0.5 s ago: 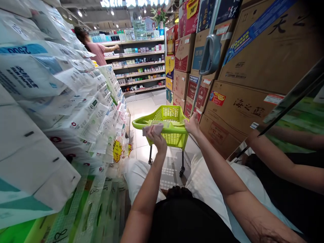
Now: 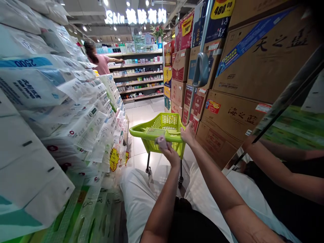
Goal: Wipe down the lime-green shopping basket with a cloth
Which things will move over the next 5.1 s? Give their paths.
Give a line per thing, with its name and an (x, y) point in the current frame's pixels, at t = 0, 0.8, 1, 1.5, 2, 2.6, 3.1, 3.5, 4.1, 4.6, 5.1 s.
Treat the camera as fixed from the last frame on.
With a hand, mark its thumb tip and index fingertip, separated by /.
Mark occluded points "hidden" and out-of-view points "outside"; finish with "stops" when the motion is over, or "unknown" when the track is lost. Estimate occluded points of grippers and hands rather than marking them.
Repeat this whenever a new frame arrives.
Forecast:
lime-green shopping basket cart: (163, 134) (161, 134) (162, 134) (164, 138) (164, 137) (165, 137) (165, 136) (165, 137) (168, 135) (172, 137) (171, 138)
pale purple cloth: (161, 142) (163, 144) (155, 144) (144, 145) (145, 144) (142, 142) (144, 136) (151, 136) (155, 132) (162, 136) (163, 135)
left hand: (164, 143)/(156, 139) (164, 144)/(158, 140) (157, 144)/(151, 140) (149, 147)/(141, 143) (150, 149)/(143, 145) (147, 148)/(141, 141) (139, 140)/(143, 132) (147, 142)/(152, 134) (154, 134)/(154, 134) (168, 135)/(163, 140) (166, 138)/(159, 143)
right hand: (182, 128)/(185, 122) (181, 129)/(184, 122) (182, 129)/(184, 123) (184, 130)/(188, 125) (184, 131)/(187, 124) (185, 127)/(188, 121) (186, 128)/(188, 122) (178, 130)/(180, 130) (184, 131)/(185, 135) (192, 130)/(192, 135) (192, 131)/(191, 135)

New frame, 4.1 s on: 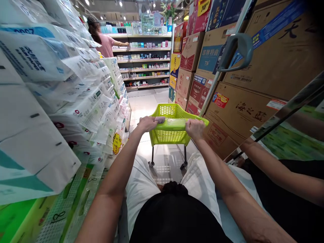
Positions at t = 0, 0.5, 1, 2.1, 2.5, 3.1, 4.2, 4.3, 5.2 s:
lime-green shopping basket cart: (171, 124) (175, 126) (174, 128) (165, 125) (164, 125) (163, 122) (165, 122) stops
pale purple cloth: (158, 120) (165, 125) (166, 123) (160, 123) (159, 122) (157, 118) (156, 131) (156, 132) (141, 119)
left hand: (157, 122)/(157, 122) (171, 124)/(165, 128) (169, 126)/(161, 131) (166, 124)/(158, 130) (164, 122)/(157, 129) (162, 119)/(155, 125) (161, 135)/(164, 131) (159, 133)/(162, 129) (141, 121)/(139, 117)
right hand: (188, 121)/(187, 126) (196, 122)/(194, 126) (195, 122)/(194, 127) (189, 119)/(187, 122) (186, 116)/(184, 120) (185, 115)/(183, 119) (186, 117)/(186, 122) (184, 117)/(186, 122) (171, 116)/(173, 118)

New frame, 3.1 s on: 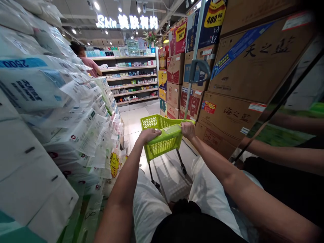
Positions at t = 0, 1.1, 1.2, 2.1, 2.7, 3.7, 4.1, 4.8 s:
pale purple cloth: (156, 132) (158, 145) (158, 147) (141, 135) (149, 141) (154, 135) (155, 136) (173, 135)
left hand: (162, 132)/(156, 139) (164, 149)/(166, 144) (161, 147)/(163, 143) (142, 137)/(138, 133) (147, 139)/(146, 137) (153, 136)/(153, 138) (154, 135)/(156, 136) (173, 137)/(173, 134)
right hand: (183, 126)/(182, 130) (184, 127)/(185, 132) (183, 127)/(185, 132) (171, 128)/(172, 130) (174, 127)/(174, 128) (179, 127)/(177, 128) unknown

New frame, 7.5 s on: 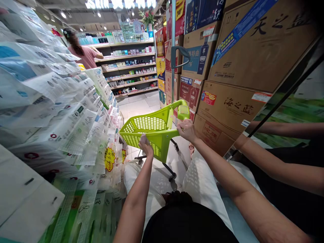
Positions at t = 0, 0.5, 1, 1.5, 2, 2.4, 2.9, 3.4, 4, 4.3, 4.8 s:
pale purple cloth: (150, 133) (152, 136) (152, 143) (157, 147) (158, 146) (163, 151) (167, 151) (164, 152) (163, 150) (161, 146) (155, 131)

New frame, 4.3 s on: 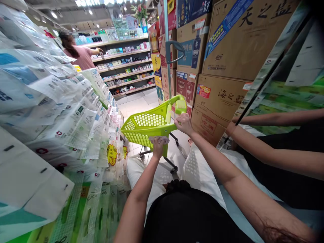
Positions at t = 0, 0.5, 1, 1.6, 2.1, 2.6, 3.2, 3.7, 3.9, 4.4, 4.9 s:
lime-green shopping basket cart: (151, 127) (152, 127) (153, 126) (154, 125) (154, 126) (157, 126) (157, 126) (157, 126) (158, 125) (157, 127) (155, 127)
pale purple cloth: (159, 140) (152, 126) (156, 124) (149, 128) (145, 132) (140, 134) (131, 139) (128, 144) (128, 142) (131, 140) (150, 134)
left hand: (161, 141)/(165, 139) (155, 129)/(159, 124) (157, 130)/(162, 122) (152, 132)/(155, 124) (148, 135)/(149, 127) (144, 138)/(145, 130) (135, 142)/(136, 134) (131, 145)/(125, 144) (134, 144)/(129, 142) (137, 142)/(133, 138) (153, 136)/(149, 133)
right hand: (174, 119)/(176, 125) (176, 118)/(179, 125) (174, 117)/(176, 119) (176, 115)/(177, 116) (177, 114)/(177, 116) (175, 119)/(174, 119) (170, 127)/(169, 121) (175, 121)/(175, 117) (184, 110)/(185, 111) (180, 112)/(182, 116) (177, 114)/(178, 117)

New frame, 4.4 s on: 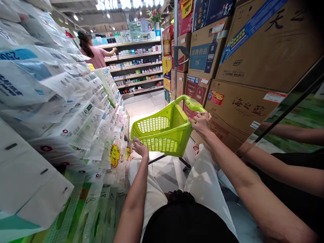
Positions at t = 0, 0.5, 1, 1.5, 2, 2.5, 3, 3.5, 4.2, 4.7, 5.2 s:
pale purple cloth: (136, 142) (156, 138) (167, 137) (175, 137) (171, 141) (163, 146) (158, 147) (155, 151) (146, 143) (141, 146) (144, 153)
left hand: (142, 144)/(138, 140) (159, 140)/(155, 136) (168, 141)/(168, 134) (175, 142)/(179, 138) (174, 143)/(177, 141) (164, 148)/(169, 145) (157, 149)/(161, 145) (155, 151)/(159, 149) (146, 148)/(150, 146) (141, 149)/(144, 146) (143, 155)/(145, 152)
right hand: (190, 118)/(192, 122) (187, 120)/(188, 123) (188, 120)/(189, 123) (188, 120)/(188, 124) (189, 120)/(189, 124) (190, 122)/(189, 125) (173, 135)/(171, 130) (175, 136)/(174, 132) (178, 137)/(177, 132) (180, 137)/(178, 132) (183, 132)/(182, 130)

